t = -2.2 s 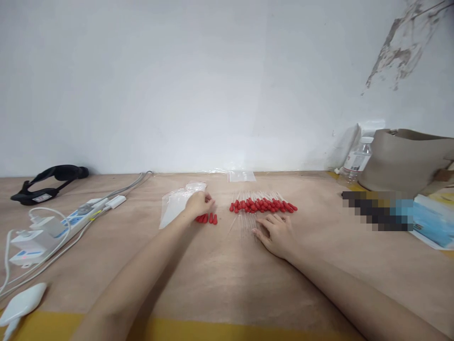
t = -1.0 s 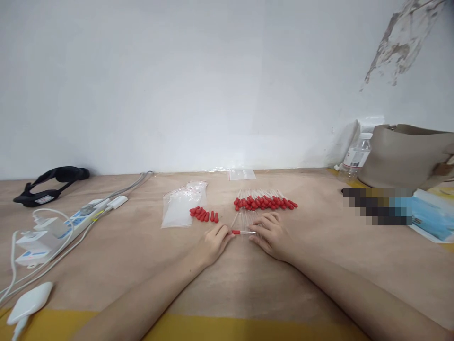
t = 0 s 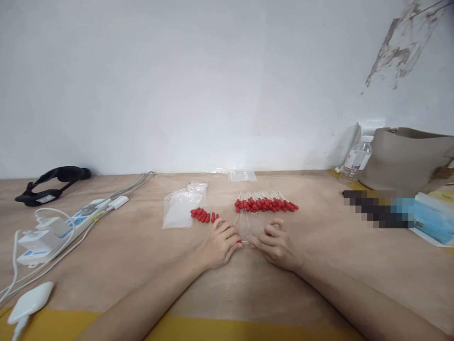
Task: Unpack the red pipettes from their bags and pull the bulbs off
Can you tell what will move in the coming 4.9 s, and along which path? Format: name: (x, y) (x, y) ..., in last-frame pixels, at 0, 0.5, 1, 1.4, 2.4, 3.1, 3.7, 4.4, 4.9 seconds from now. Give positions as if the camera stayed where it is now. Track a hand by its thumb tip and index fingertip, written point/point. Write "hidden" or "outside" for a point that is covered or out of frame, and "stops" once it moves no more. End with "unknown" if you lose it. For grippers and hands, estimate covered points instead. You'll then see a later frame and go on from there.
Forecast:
red rubber bulb: (239, 244) (199, 208) hidden hidden hidden hidden hidden hidden hidden
clear glass pipette tube: (248, 243) (268, 214) hidden hidden hidden hidden hidden hidden hidden
red rubber bulb: hidden hidden hidden (236, 204) (236, 232) (238, 239) (189, 200) hidden hidden
clear glass pipette tube: hidden hidden hidden (240, 196) (248, 232) (247, 239) (260, 215) hidden hidden
left hand: (241, 245)/(240, 245) (205, 205)/(204, 201) (207, 197)/(203, 201) (236, 200)/(231, 203) (236, 235)/(235, 232) (239, 239)/(236, 243) (195, 199)/(194, 202) (219, 203)/(217, 204) (228, 199)/(226, 207)
right hand: (258, 244)/(246, 243) (276, 218)/(272, 215) (264, 221)/(262, 221) (264, 221)/(265, 217) (250, 234)/(245, 231) (255, 239)/(251, 240) (267, 219)/(263, 216) (266, 217)/(262, 219) (270, 216)/(267, 218)

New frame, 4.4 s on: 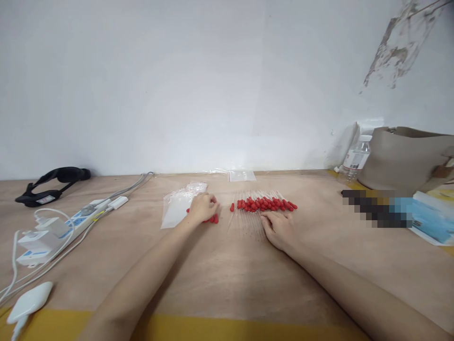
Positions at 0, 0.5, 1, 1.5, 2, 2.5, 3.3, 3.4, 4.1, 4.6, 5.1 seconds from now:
red rubber bulb: (232, 207) (230, 202) (233, 235) (242, 239) (213, 218) (194, 204) hidden hidden hidden hidden hidden
clear glass pipette tube: (234, 196) (233, 194) (245, 236) (248, 240) (262, 224) (271, 216) hidden hidden hidden hidden hidden
red rubber bulb: hidden hidden hidden hidden hidden hidden (239, 203) (238, 203) (228, 231) (238, 237) (239, 243)
clear glass pipette tube: hidden hidden hidden hidden hidden hidden (242, 195) (242, 195) (242, 223) (250, 237) (247, 243)
left hand: (218, 203)/(216, 204) (227, 199)/(225, 207) (233, 236)/(233, 233) (241, 242)/(242, 237) (220, 229)/(221, 232) (193, 204)/(193, 200) (241, 209)/(242, 204) (240, 208)/(242, 205) (225, 236)/(229, 232) (240, 247)/(243, 235) (240, 243)/(239, 244)
right hand: (265, 217)/(261, 218) (268, 216)/(266, 218) (248, 241)/(244, 229) (248, 238)/(245, 238) (268, 226)/(261, 225) (278, 222)/(274, 219) (270, 217)/(266, 215) (272, 215)/(268, 216) (259, 232)/(255, 215) (250, 239)/(247, 238) (251, 242)/(249, 244)

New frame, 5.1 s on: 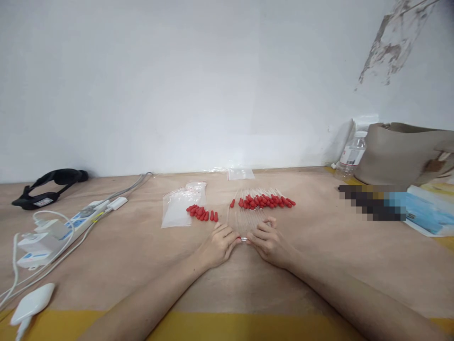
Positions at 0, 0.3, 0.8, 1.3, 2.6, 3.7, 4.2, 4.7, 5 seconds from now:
red rubber bulb: (238, 240) (219, 224) (194, 204) hidden hidden hidden hidden hidden hidden
clear glass pipette tube: (246, 240) (267, 219) (270, 214) hidden hidden hidden hidden hidden hidden
red rubber bulb: (232, 204) (232, 204) (232, 204) (232, 204) (238, 238) (205, 205) hidden hidden hidden
clear glass pipette tube: (237, 193) (237, 193) (237, 193) (237, 193) (246, 239) (274, 213) hidden hidden hidden
left hand: (240, 240)/(239, 241) (210, 219)/(214, 218) (197, 204)/(196, 202) (231, 201)/(228, 201) (240, 241)/(239, 241) (204, 207)/(211, 199) (213, 200)/(214, 202) (243, 203)/(238, 207) (232, 202)/(231, 207)
right hand: (250, 239)/(249, 241) (274, 220)/(269, 217) (277, 217)/(272, 214) (267, 217)/(266, 216) (249, 239)/(247, 240) (282, 217)/(277, 213) (274, 218)/(269, 218) (274, 216)/(271, 213) (274, 215)/(272, 211)

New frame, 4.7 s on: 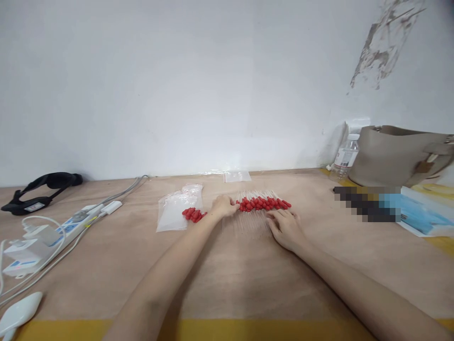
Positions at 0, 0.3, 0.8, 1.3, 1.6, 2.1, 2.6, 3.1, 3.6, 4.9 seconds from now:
red rubber bulb: (237, 203) (230, 203) (230, 234) (234, 243) (235, 248) (203, 212) hidden hidden hidden hidden
clear glass pipette tube: (240, 194) (236, 191) (243, 232) (242, 243) (243, 247) (271, 212) hidden hidden hidden hidden
red rubber bulb: hidden (232, 207) (232, 207) (232, 207) (232, 207) (232, 207) (232, 207) (232, 207) (232, 204) (233, 248)
clear glass pipette tube: hidden hidden (237, 196) (237, 196) (237, 196) (237, 196) (237, 196) (237, 196) (237, 195) (241, 248)
left hand: (239, 206)/(234, 210) (228, 205)/(227, 210) (226, 239)/(225, 240) (237, 245)/(236, 246) (237, 248)/(233, 254) (202, 212)/(207, 214) (207, 211)/(204, 213) (203, 210)/(205, 211) (237, 204)/(230, 207) (236, 249)/(234, 252)
right hand: (270, 219)/(267, 216) (270, 218)/(268, 213) (249, 239)/(244, 228) (245, 244)/(244, 245) (250, 248)/(247, 248) (280, 215)/(275, 212) (273, 220)/(269, 220) (273, 221)/(268, 215) (278, 216)/(273, 213) (244, 248)/(245, 251)

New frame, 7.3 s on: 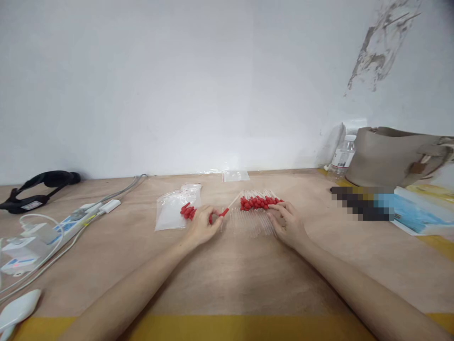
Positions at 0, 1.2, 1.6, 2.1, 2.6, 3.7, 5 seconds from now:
red rubber bulb: (224, 212) hidden (178, 198) (186, 200) hidden hidden hidden
clear glass pipette tube: (234, 201) (260, 225) (272, 214) (269, 219) hidden hidden hidden
red rubber bulb: hidden hidden hidden hidden (242, 200) (224, 232) hidden
clear glass pipette tube: hidden hidden hidden hidden (246, 193) (241, 232) (265, 217)
left hand: (220, 216)/(219, 217) (214, 235)/(215, 240) (183, 197)/(183, 200) (189, 196)/(187, 200) (242, 203)/(240, 200) (219, 236)/(224, 233) (204, 215)/(207, 220)
right hand: (271, 215)/(269, 207) (265, 228)/(257, 227) (278, 218)/(273, 215) (271, 216)/(269, 218) (276, 213)/(275, 216) (248, 238)/(243, 224) (272, 218)/(269, 222)

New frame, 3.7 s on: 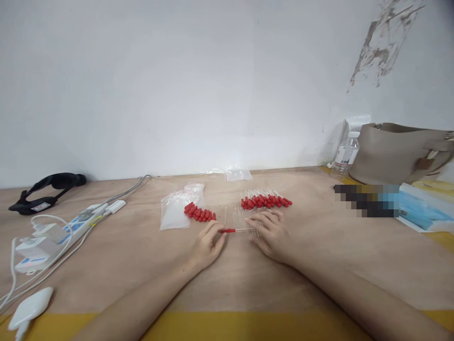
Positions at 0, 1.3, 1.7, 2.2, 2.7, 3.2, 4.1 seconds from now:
red rubber bulb: (228, 230) hidden (190, 201) hidden hidden hidden hidden
clear glass pipette tube: (245, 230) (269, 215) (279, 215) hidden hidden hidden hidden
red rubber bulb: hidden hidden hidden (243, 203) (233, 198) (230, 228) (238, 245)
clear glass pipette tube: hidden hidden hidden hidden (238, 190) (246, 225) (244, 245)
left hand: (223, 235)/(228, 231) (208, 214)/(211, 219) (195, 200)/(192, 203) (235, 202)/(231, 201) (234, 198)/(233, 203) (226, 233)/(227, 231) (240, 245)/(234, 250)
right hand: (252, 236)/(247, 222) (275, 216)/(273, 220) (285, 218)/(281, 218) (281, 214)/(279, 222) (282, 212)/(279, 216) (254, 233)/(249, 220) (251, 244)/(248, 245)

